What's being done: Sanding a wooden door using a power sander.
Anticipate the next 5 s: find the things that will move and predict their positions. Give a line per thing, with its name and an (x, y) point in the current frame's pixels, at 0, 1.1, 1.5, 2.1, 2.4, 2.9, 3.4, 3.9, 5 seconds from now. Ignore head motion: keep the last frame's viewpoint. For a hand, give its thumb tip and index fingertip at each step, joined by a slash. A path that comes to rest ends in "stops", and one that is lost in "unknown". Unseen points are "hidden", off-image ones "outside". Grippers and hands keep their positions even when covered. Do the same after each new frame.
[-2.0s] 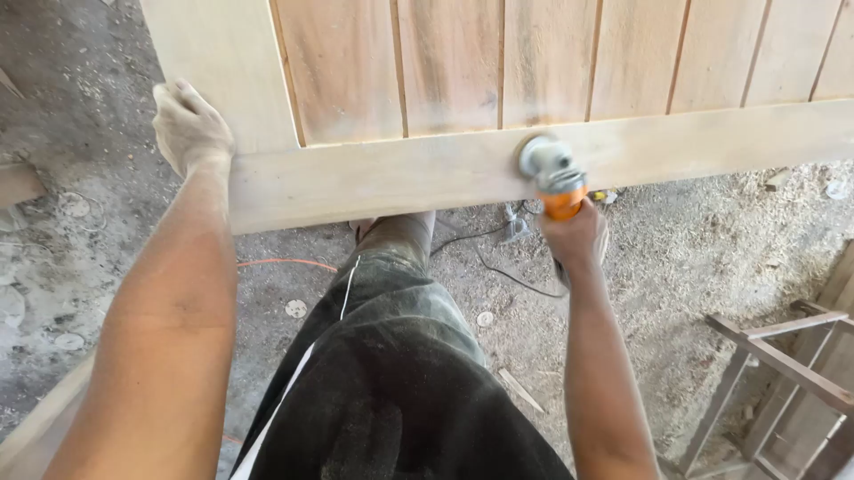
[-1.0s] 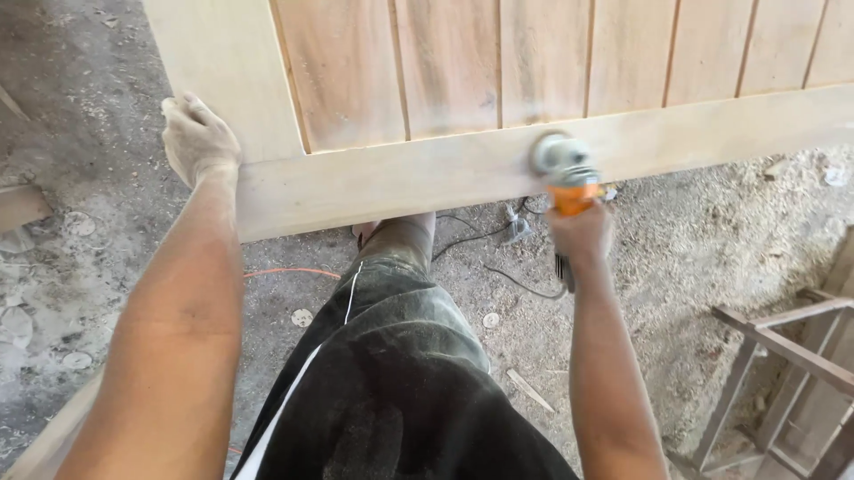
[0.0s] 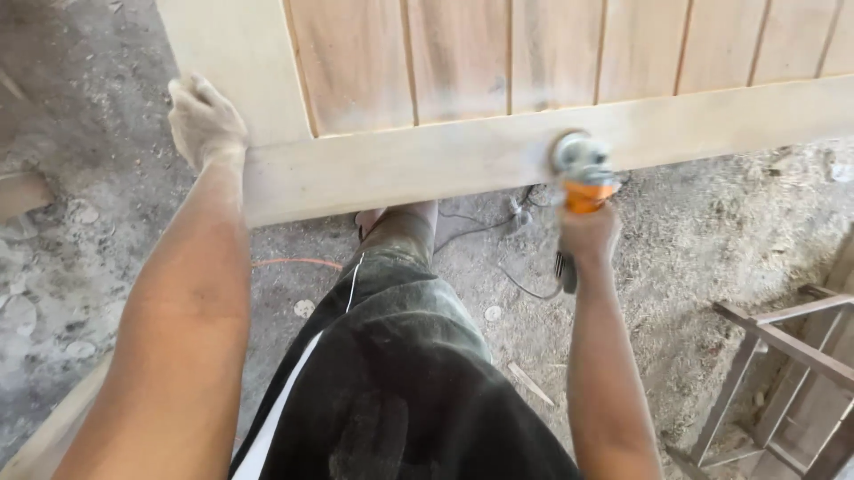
orange and grey power sander: (586, 184) (553, 188) (541, 185) (531, 179) (527, 170) (522, 179) (511, 211) (576, 200) (607, 210)
right hand: (561, 212)/(571, 209) (543, 215)/(557, 213) (530, 217)/(546, 213) (519, 206)/(536, 202) (516, 199)/(533, 199) (509, 204)/(531, 202) (506, 234)/(524, 223) (553, 227)/(571, 228) (593, 235)/(608, 233)

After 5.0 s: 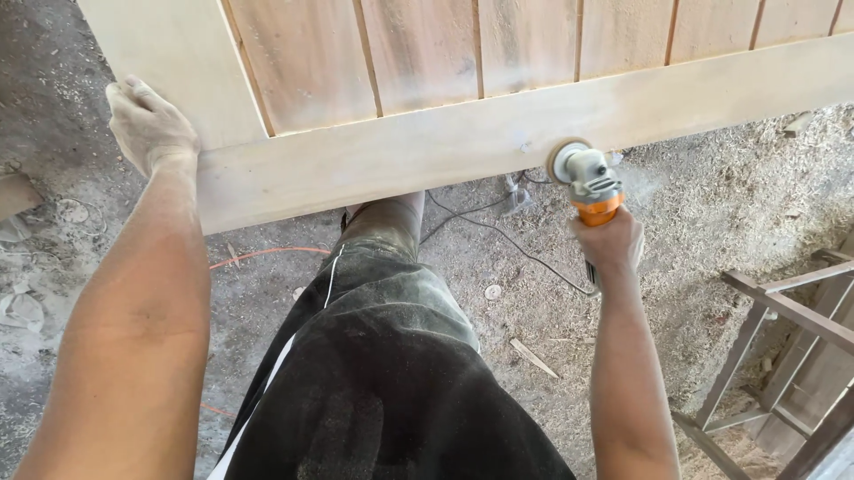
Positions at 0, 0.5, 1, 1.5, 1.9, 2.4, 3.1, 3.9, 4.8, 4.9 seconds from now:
orange and grey power sander: (594, 195) (631, 176) (369, 196) (462, 196) (354, 186) (239, 212) (330, 192) (629, 128) (244, 233) (251, 240)
left hand: (126, 76)/(147, 99) (125, 80)/(150, 96) (128, 75)/(153, 92) (126, 76)/(155, 90) (131, 72)/(161, 88) (155, 122)/(179, 128) (156, 109)/(139, 96) (350, 189)/(307, 129) outside outside
right hand: (579, 222)/(596, 218) (606, 205)/(621, 204) (383, 223)/(403, 207) (456, 226)/(477, 211) (355, 213)/(377, 193) (243, 264)/(274, 238) (331, 231)/(349, 212) (593, 156)/(612, 161) (266, 259)/(281, 241) (269, 267)/(286, 247)

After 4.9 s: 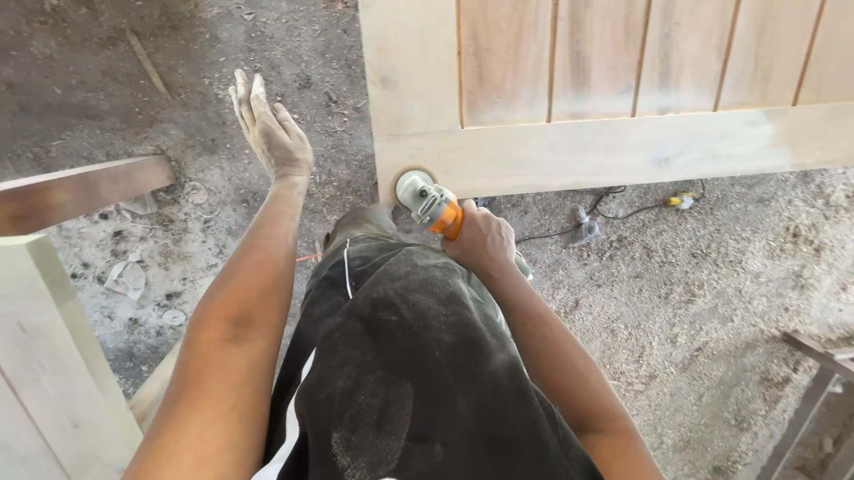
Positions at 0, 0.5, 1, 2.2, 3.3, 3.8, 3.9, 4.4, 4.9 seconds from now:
orange and grey power sander: (438, 211) (571, 207) (709, 185) (611, 152) (805, 154) (636, 155) (636, 163) (734, 161) (845, 147)
left hand: (274, 100)/(257, 73) (470, 157)/(466, 120) (573, 178)/(565, 124) (470, 120)/(446, 97) (711, 177)/(695, 173) (657, 166)/(642, 168) (655, 167)/(645, 172) (752, 165)/(717, 171) outside/(833, 181)
right hand: (448, 236)/(465, 220) (568, 233)/(584, 227) (685, 213)/(702, 213) (620, 184)/(631, 177) (784, 180)/(795, 184) (650, 176)/(670, 167) (656, 176)/(673, 169) (746, 184)/(767, 177) (844, 174)/outside

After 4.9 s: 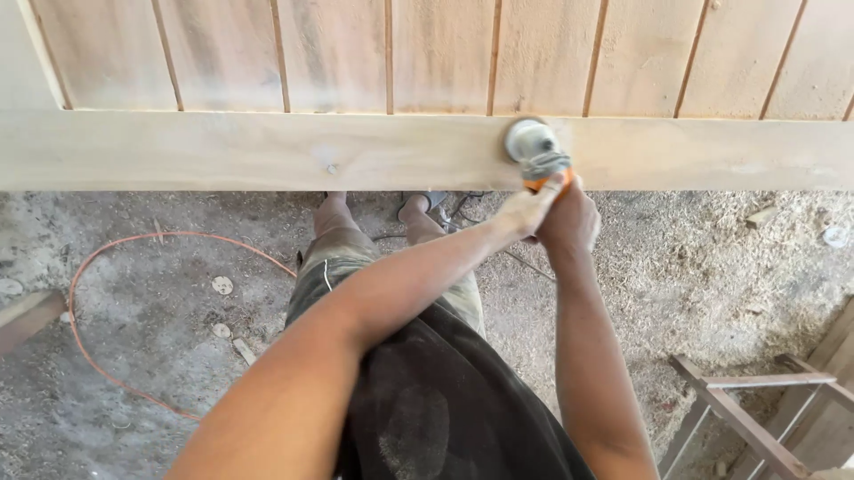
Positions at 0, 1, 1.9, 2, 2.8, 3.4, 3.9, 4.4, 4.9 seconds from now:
orange and grey power sander: (543, 165) (311, 186) (543, 186) (568, 192) (310, 191) (423, 205) (555, 203) (403, 177) (351, 208)
left hand: (559, 173)/(551, 203) (304, 198)/(343, 191) (547, 189)/(554, 198) (576, 198)/(574, 206) (307, 202)/(341, 197) (423, 217)/(438, 214) (562, 209)/(562, 219) (398, 184)/(409, 189) (350, 221)/(373, 218)
right hand: (538, 196)/(563, 190) (297, 209)/(332, 193) (525, 208)/(552, 208) (550, 213)/(573, 219) (308, 210)/(338, 200) (418, 228)/(445, 221) (541, 224)/(559, 233) (387, 209)/(417, 206) (338, 232)/(370, 225)

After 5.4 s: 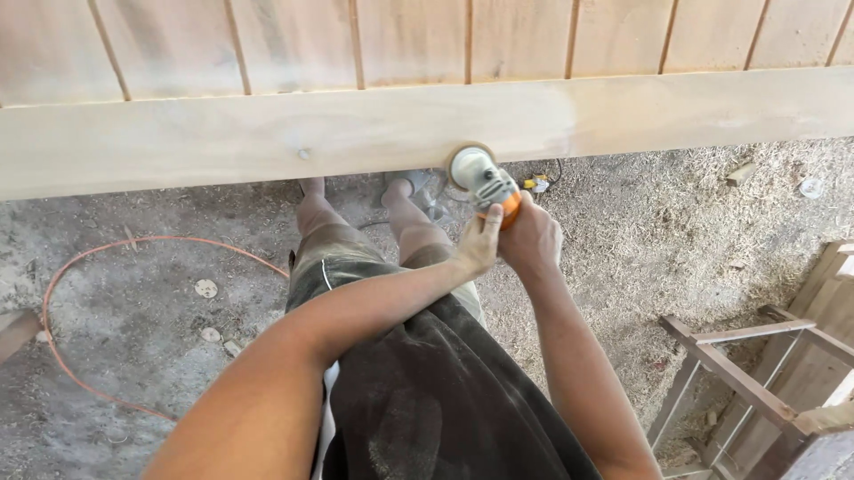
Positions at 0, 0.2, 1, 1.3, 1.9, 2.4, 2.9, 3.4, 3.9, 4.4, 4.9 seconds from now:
orange and grey power sander: (492, 193) (542, 193) (382, 155) (334, 131) (613, 113) (765, 117) (707, 110) (503, 110) (600, 112) (711, 110) (803, 113)
left hand: (493, 205)/(494, 207) (549, 205)/(543, 199) (378, 168)/(390, 168) (328, 146)/(357, 141) (615, 120)/(602, 121) (789, 117)/(744, 131) (721, 113)/(683, 133) (504, 117)/(509, 120) (597, 126)/(601, 131) (719, 116)/(703, 127) (831, 117)/(779, 143)
right hand: (487, 221)/(512, 214) (533, 217)/(559, 215) (378, 187)/(412, 175) (338, 157)/(369, 141) (616, 140)/(643, 127) (752, 142)/(773, 145) (685, 136)/(714, 131) (514, 146)/(540, 120) (605, 142)/(635, 120) (711, 135)/(740, 124) (783, 136)/(796, 145)

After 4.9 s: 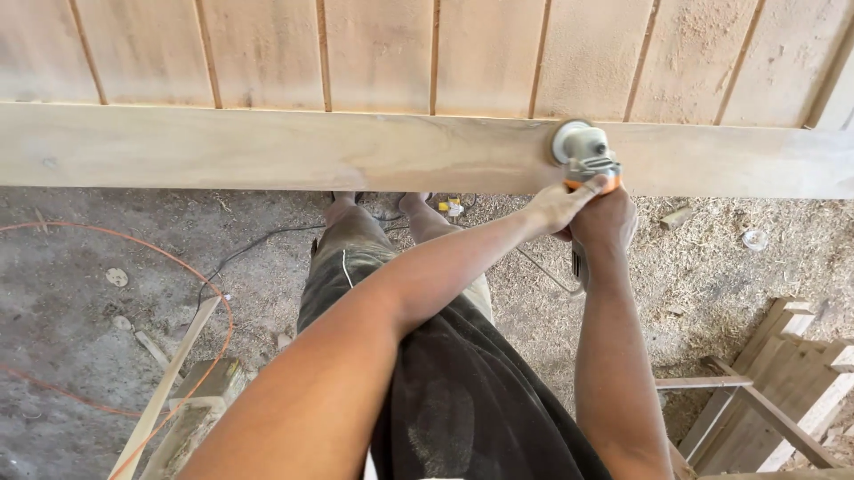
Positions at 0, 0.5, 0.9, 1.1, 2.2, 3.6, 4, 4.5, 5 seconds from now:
orange and grey power sander: (590, 168) (443, 144) (284, 159) (283, 185) (577, 189) (448, 200) (546, 199) (502, 189) (275, 176)
left hand: (598, 176)/(585, 197) (439, 151)/(449, 175) (280, 171)/(313, 172) (281, 201)/(300, 191) (589, 199)/(579, 216) (452, 215)/(462, 214) (552, 209)/(553, 219) (508, 202)/(506, 221) (270, 191)/(306, 190)
right hand: (567, 190)/(586, 201) (423, 166)/(449, 182) (273, 184)/(309, 176) (278, 211)/(307, 194) (563, 204)/(577, 215) (434, 220)/(463, 215) (530, 217)/(555, 225) (480, 208)/(499, 219) (265, 212)/(295, 203)

